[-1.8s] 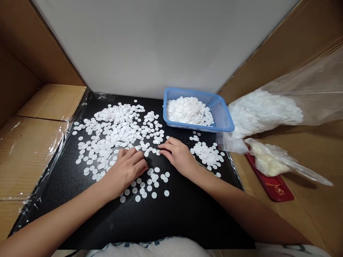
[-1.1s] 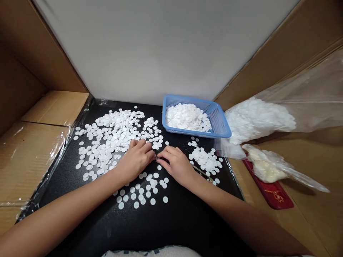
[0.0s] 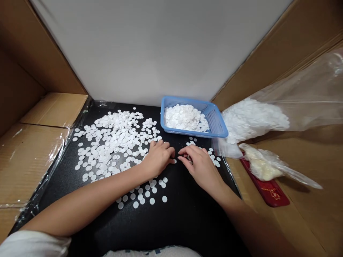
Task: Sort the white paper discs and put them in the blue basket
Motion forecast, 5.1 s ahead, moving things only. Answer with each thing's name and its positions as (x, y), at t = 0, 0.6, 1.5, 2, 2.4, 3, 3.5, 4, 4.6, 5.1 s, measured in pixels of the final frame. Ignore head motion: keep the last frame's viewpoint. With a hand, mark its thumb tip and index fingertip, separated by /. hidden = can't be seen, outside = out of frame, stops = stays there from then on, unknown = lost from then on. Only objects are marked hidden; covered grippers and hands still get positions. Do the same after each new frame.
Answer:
left hand: (171, 158)/(170, 157) (120, 157)/(123, 158) (120, 162)/(122, 161) (121, 187)/(130, 168) (119, 180)/(128, 161) (124, 201)/(130, 182) (108, 193)/(117, 181) (119, 207)/(123, 189) (115, 195)/(114, 194) (116, 194)/(117, 200)
right hand: (182, 155)/(180, 157) (151, 157)/(148, 156) (152, 159)/(151, 162) (146, 165)/(147, 169) (138, 164)/(138, 166) (137, 176)/(138, 180) (131, 188)/(132, 190) (132, 174)/(132, 176) (126, 184)/(127, 185) (134, 192)/(136, 196)

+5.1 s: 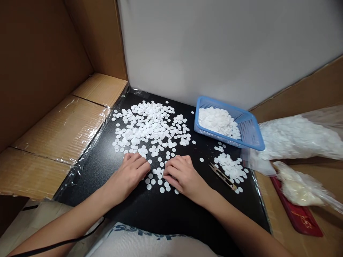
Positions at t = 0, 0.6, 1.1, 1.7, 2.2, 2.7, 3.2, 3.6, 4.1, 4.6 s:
left hand: (148, 170)/(148, 176) (148, 164)/(150, 170) (122, 162)/(127, 160) (135, 170)/(135, 170) (138, 167)/(137, 172) (123, 162)/(124, 163) (136, 184)/(140, 165) (135, 195)/(141, 175) (131, 170)/(136, 167) (137, 154)/(143, 157)
right hand: (164, 173)/(165, 177) (166, 170)/(166, 174) (163, 157)/(158, 158) (154, 157)/(154, 161) (161, 154)/(158, 157) (156, 161)/(156, 165) (148, 160)/(141, 160) (147, 163)/(149, 168) (146, 166)/(147, 170) (200, 164)/(198, 167)

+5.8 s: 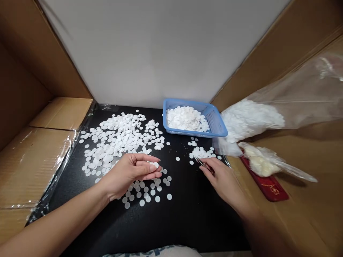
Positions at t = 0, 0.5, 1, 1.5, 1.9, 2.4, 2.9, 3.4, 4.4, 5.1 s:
metal thread snips: (205, 166) (187, 169) (184, 170) (183, 172) (193, 169) (204, 165) (201, 171) (202, 174) (197, 171) (196, 178)
white paper disc: (155, 166) (177, 162) (176, 165) (175, 167) (165, 176) (174, 164) (200, 166) (204, 169) hidden hidden
left hand: (161, 166)/(158, 162) (187, 163)/(181, 164) (185, 164)/(182, 165) (185, 169)/(182, 169) (172, 178)/(164, 180) (180, 162)/(174, 167) (212, 167)/(201, 172) (214, 173)/(209, 176) (188, 186)/(187, 192) (108, 191)/(114, 193)
right hand: (203, 163)/(198, 161) (191, 168)/(180, 154) (189, 167)/(178, 157) (188, 169)/(177, 159) (190, 163)/(180, 156) (205, 163)/(196, 152) (211, 171)/(199, 160) (213, 172)/(201, 164) (199, 171)/(193, 161) (163, 173)/(163, 177)

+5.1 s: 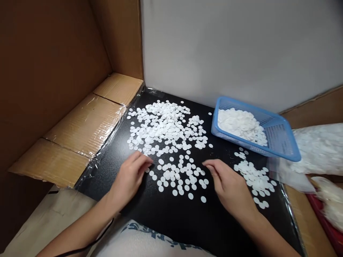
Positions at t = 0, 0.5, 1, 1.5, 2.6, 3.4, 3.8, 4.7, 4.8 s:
left hand: (148, 163)/(153, 166) (139, 162)/(143, 160) (135, 174)/(142, 169) (141, 156)/(140, 158) (139, 172)/(144, 165) (146, 158)/(145, 164) (137, 155)/(137, 159) (146, 162)/(149, 164) (142, 159)/(146, 159)
right hand: (209, 166)/(203, 170) (152, 152)/(152, 156) (149, 153)/(150, 156) (154, 157)/(157, 161) (167, 156)/(165, 160) (168, 163)/(170, 168) (162, 161)/(164, 161) (158, 149)/(158, 149) (156, 150)/(155, 148)

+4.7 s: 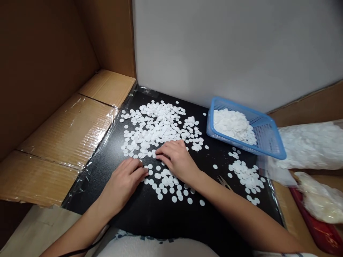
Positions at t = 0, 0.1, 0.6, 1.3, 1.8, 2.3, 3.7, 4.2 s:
left hand: (144, 172)/(148, 172) (139, 168)/(144, 168) (136, 169)/(140, 167) (160, 196)/(162, 174) (156, 185)/(162, 177) (147, 153)/(152, 152) (135, 162)/(136, 163) (136, 154)/(138, 158)
right hand: (156, 155)/(156, 155) (154, 156)/(153, 154) (156, 162)/(160, 167) (174, 162)/(175, 170) (173, 163)/(160, 155) (180, 175)/(163, 166) (149, 154)/(149, 155) (154, 162)/(156, 165)

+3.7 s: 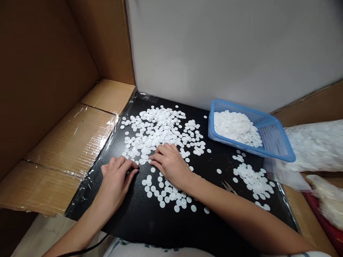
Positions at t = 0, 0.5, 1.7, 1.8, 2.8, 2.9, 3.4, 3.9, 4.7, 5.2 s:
left hand: (136, 168)/(137, 170) (138, 161)/(139, 164) (138, 174)/(137, 178) (137, 173)/(137, 176) (139, 174)/(137, 175) (139, 173)/(139, 175) (125, 164)/(126, 168) (126, 171)/(130, 162) (124, 166)/(127, 165) (130, 160)/(128, 167)
right hand: (150, 160)/(150, 161) (155, 169)/(157, 171) (142, 162)/(146, 161) (142, 161)/(146, 161) (167, 165)/(168, 170) (166, 164)/(167, 169) (154, 165)/(147, 166) (143, 168)/(145, 173) (131, 163)/(131, 167) (173, 171)/(174, 178)

